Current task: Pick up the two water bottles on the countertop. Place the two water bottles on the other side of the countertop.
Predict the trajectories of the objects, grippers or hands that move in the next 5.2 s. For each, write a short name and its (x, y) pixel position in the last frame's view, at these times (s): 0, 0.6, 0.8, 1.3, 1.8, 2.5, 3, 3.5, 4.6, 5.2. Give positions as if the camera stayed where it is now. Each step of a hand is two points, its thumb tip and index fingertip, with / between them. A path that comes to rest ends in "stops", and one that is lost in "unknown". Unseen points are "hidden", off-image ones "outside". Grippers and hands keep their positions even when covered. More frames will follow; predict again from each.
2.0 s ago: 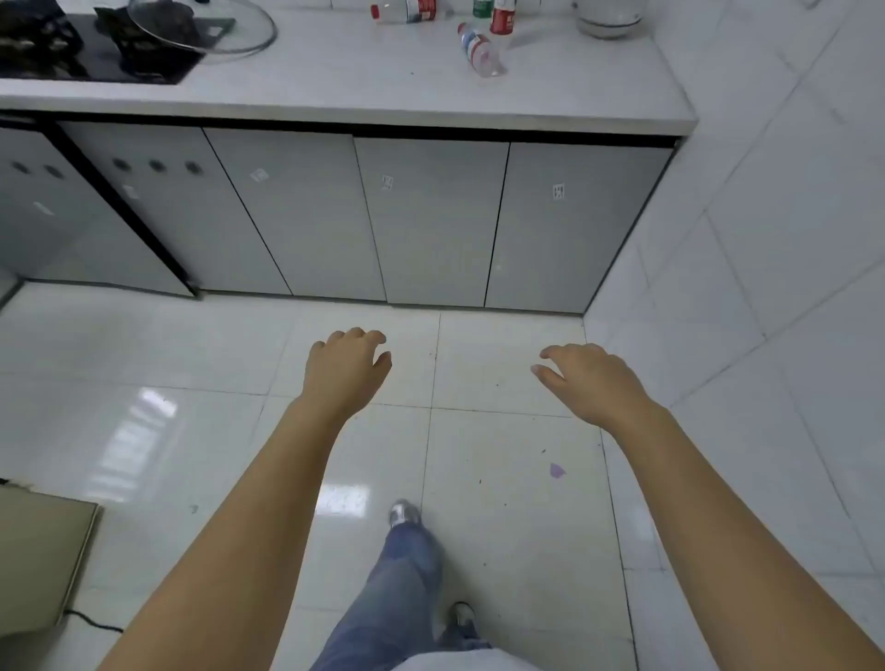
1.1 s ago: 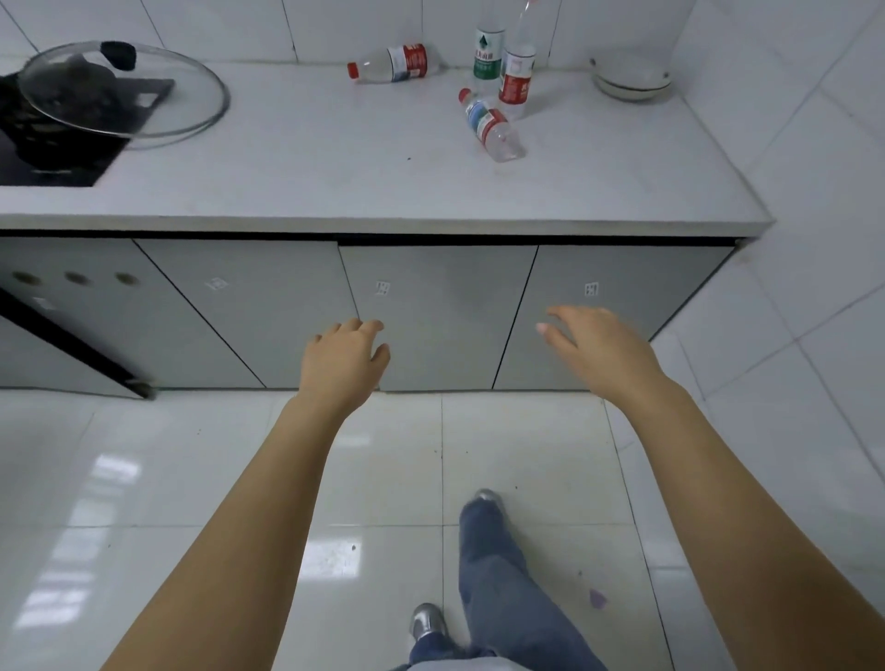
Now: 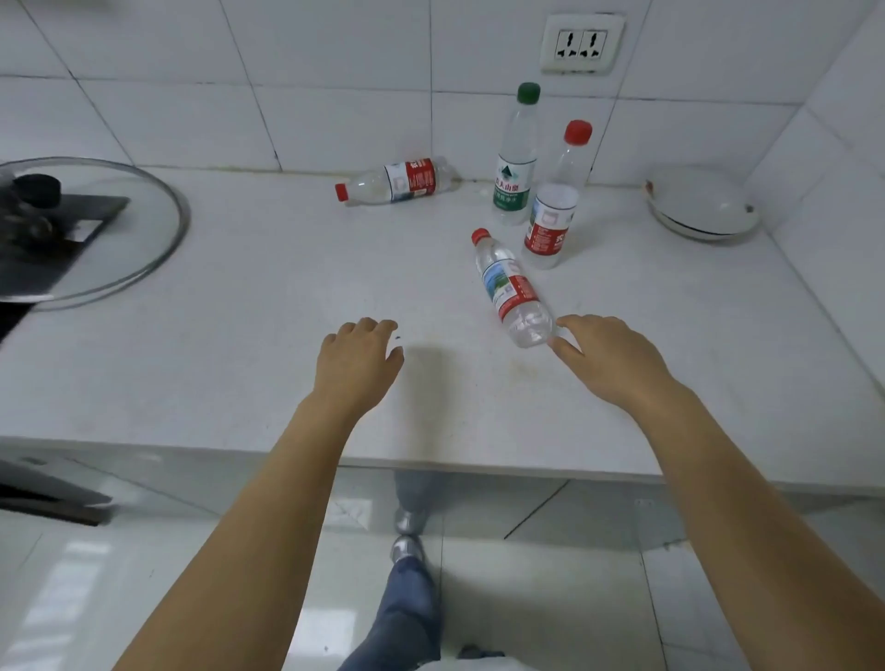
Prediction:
red-capped water bottle: (398, 181) (398, 181) (398, 181) (398, 181) (398, 181) (395, 186) (400, 201) (380, 211) (134, 414) outside
red-capped water bottle: (512, 291) (512, 291) (512, 291) (502, 290) (504, 289) (503, 289) (503, 289) (502, 290) (339, 326) (75, 549)
left hand: (395, 343)/(389, 320) (390, 282)/(389, 269) (390, 278)/(390, 263) (398, 248)/(398, 230) (407, 204)/(408, 169) (403, 201)/(401, 170) (408, 207)/(403, 182) (393, 214)/(383, 190) (171, 400)/(112, 384) outside
right hand: (550, 333)/(560, 326) (512, 271)/(529, 264) (505, 276)/(522, 262) (484, 282)/(517, 252) (483, 283)/(515, 256) (480, 279)/(510, 250) (482, 280)/(512, 253) (484, 284)/(513, 255) (328, 335)/(331, 303) (58, 573)/(42, 533)

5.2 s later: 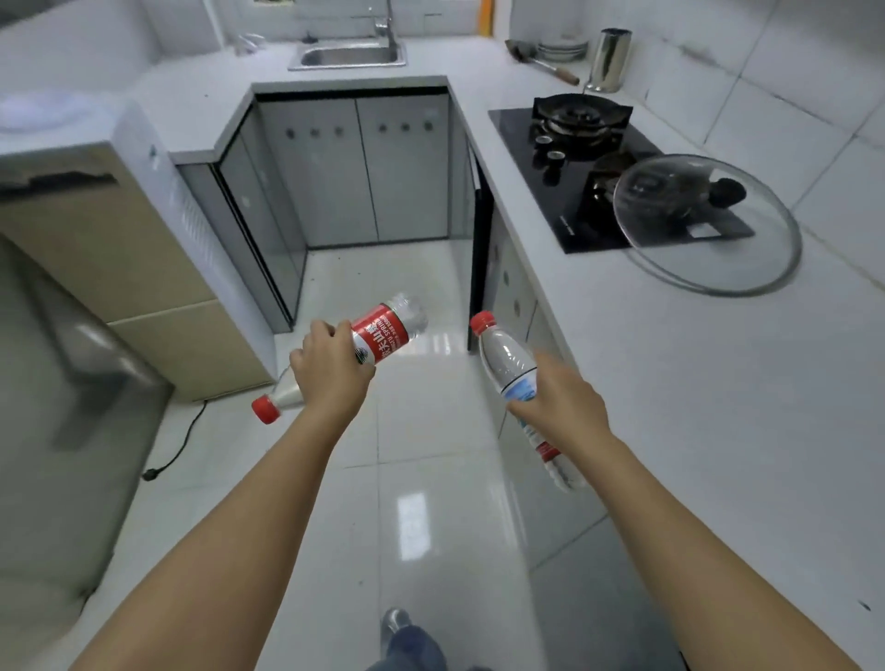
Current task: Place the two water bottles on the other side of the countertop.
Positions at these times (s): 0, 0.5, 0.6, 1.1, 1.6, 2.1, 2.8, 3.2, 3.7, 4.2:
red-capped water bottle: (343, 356) (210, 377) (203, 374) (221, 292) (229, 208) (221, 156) (199, 104) (185, 89) (160, 90) (129, 89)
red-capped water bottle: (526, 396) (396, 357) (385, 352) (369, 274) (348, 191) (315, 149) (279, 108) (259, 91) (229, 92) (198, 85)
left hand: (369, 361)/(347, 329) (239, 379)/(212, 351) (231, 375)/(205, 348) (246, 295)/(223, 274) (250, 210)/(228, 195) (240, 158)/(219, 146) (215, 103)/(194, 94) (199, 88)/(177, 83) (174, 92)/(149, 87) (145, 94)/(119, 86)
right hand: (515, 399)/(532, 373) (377, 363)/(390, 328) (366, 356)/(378, 324) (353, 275)/(365, 253) (334, 186)/(340, 171) (303, 142)/(308, 127) (269, 99)/(273, 85) (249, 81)/(247, 68) (220, 80)/(215, 67) (190, 75)/(181, 61)

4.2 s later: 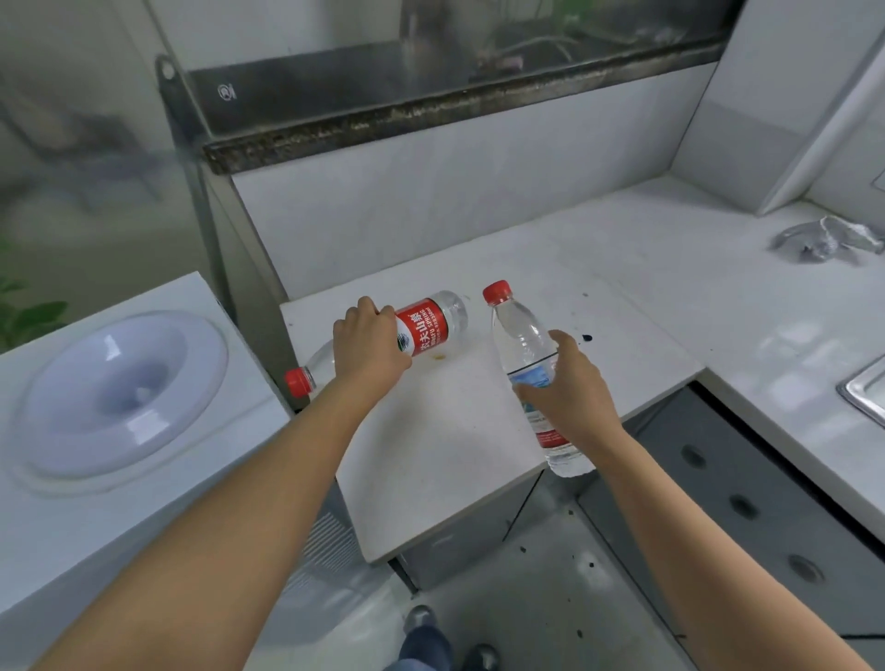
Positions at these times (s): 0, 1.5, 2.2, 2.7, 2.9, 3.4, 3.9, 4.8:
red-capped water bottle: (382, 342) (338, 317) (350, 295) (359, 286) (368, 283) (386, 289) (382, 288) (394, 282)
red-capped water bottle: (535, 379) (449, 284) stops
left hand: (408, 355)/(388, 317) (359, 326)/(352, 296) (365, 309)/(370, 283) (364, 314)/(377, 280) (363, 309)/(385, 280) (372, 310)/(401, 289) (366, 307)/(397, 286) (402, 294)/(382, 277)
right hand: (514, 383)/(543, 331) (436, 310)/(464, 278) (461, 392)/(484, 355) stops

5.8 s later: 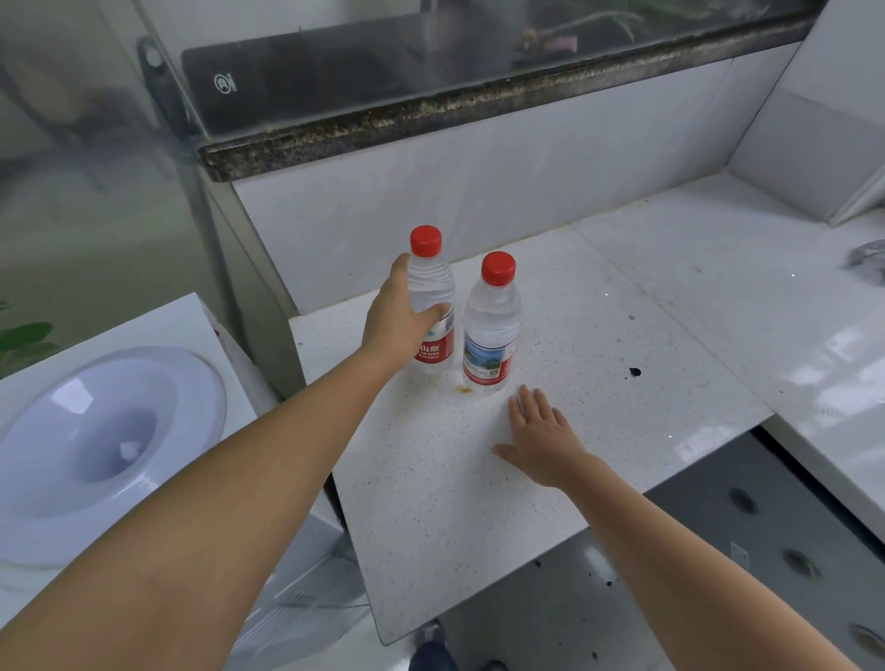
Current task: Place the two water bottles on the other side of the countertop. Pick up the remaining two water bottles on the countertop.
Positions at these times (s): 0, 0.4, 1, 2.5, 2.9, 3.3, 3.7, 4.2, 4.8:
left hand: (450, 301)/(417, 254) (427, 331)/(395, 298) (516, 414)/(513, 379) unknown
right hand: (494, 443)/(516, 390) (503, 437)/(517, 397) (630, 456)/(633, 404) unknown

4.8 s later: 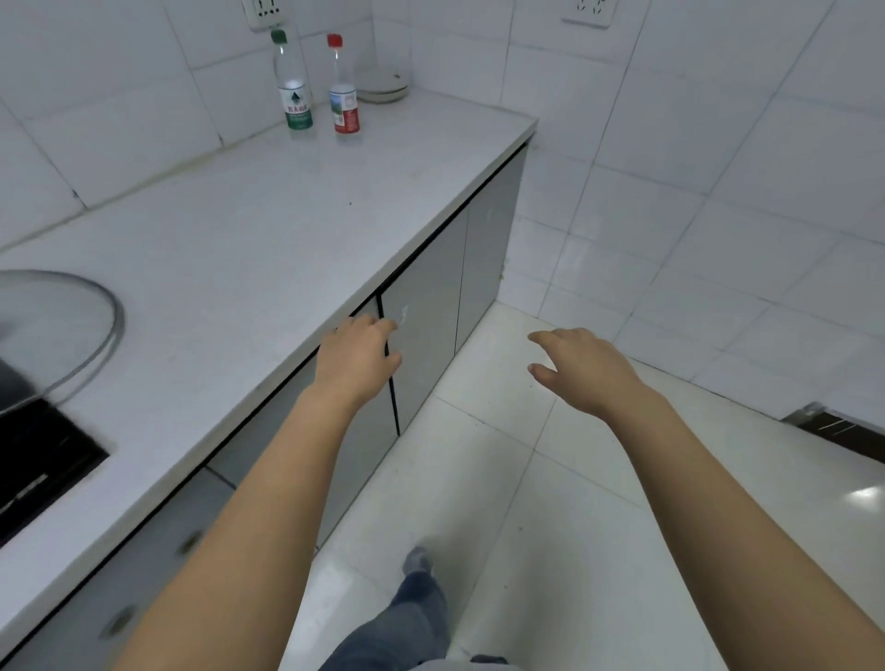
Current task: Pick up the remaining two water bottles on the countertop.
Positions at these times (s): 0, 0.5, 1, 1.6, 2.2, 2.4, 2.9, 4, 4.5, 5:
red-capped water bottle: (342, 89) (342, 89) (342, 89) (342, 89) (342, 89) (342, 89) (342, 89) (341, 93) (353, 73) (360, 71)
left hand: (394, 346)/(391, 315) (422, 218)/(423, 198) (451, 163)/(442, 151) (416, 145)/(403, 137) (375, 131)/(360, 124) (364, 128)/(345, 121) (348, 135)/(326, 129) (345, 161)/(320, 160) (339, 158)/(320, 161) (317, 118)/(284, 116)
right hand: (533, 359)/(532, 332) (524, 243)/(526, 226) (545, 170)/(540, 163) (499, 125)/(488, 115) (438, 104)/(426, 97) (421, 102)/(406, 95) (392, 103)/(377, 95) (344, 101)/(335, 88) (352, 79)/(349, 68) (357, 79)/(355, 68)

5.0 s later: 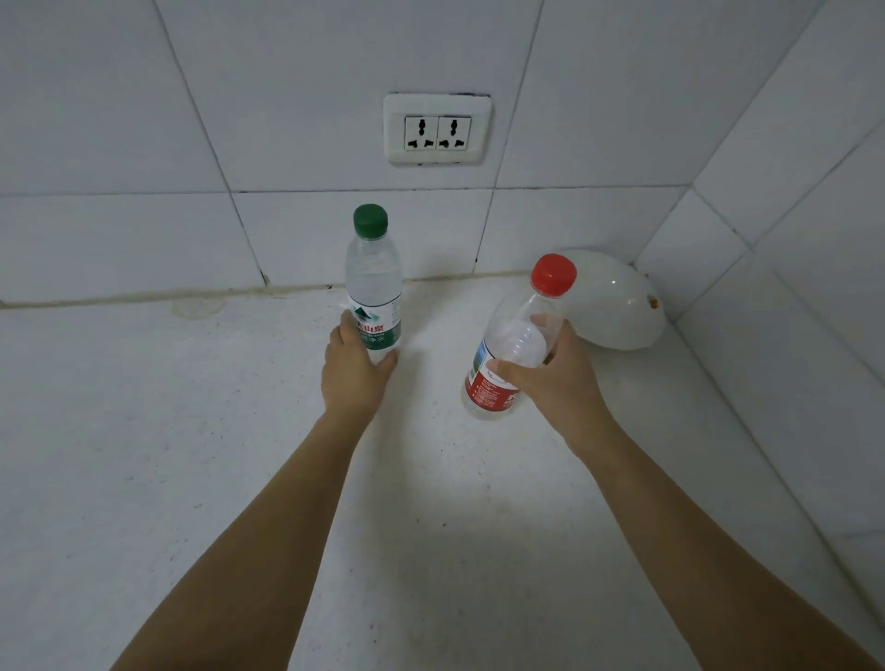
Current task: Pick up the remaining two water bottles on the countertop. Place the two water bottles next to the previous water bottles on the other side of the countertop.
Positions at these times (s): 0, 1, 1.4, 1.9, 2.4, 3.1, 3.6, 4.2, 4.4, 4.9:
red-capped water bottle: (516, 339) (480, 375) (371, 490) outside hidden hidden hidden hidden hidden hidden
green-capped water bottle: (373, 284) (293, 329) (32, 618) hidden hidden hidden hidden hidden hidden hidden
left hand: (395, 347)/(348, 312) (331, 366)/(278, 353) (146, 601)/(46, 626) unknown
right hand: (486, 363)/(520, 319) (450, 411)/(484, 344) (346, 556)/(367, 437) outside unknown

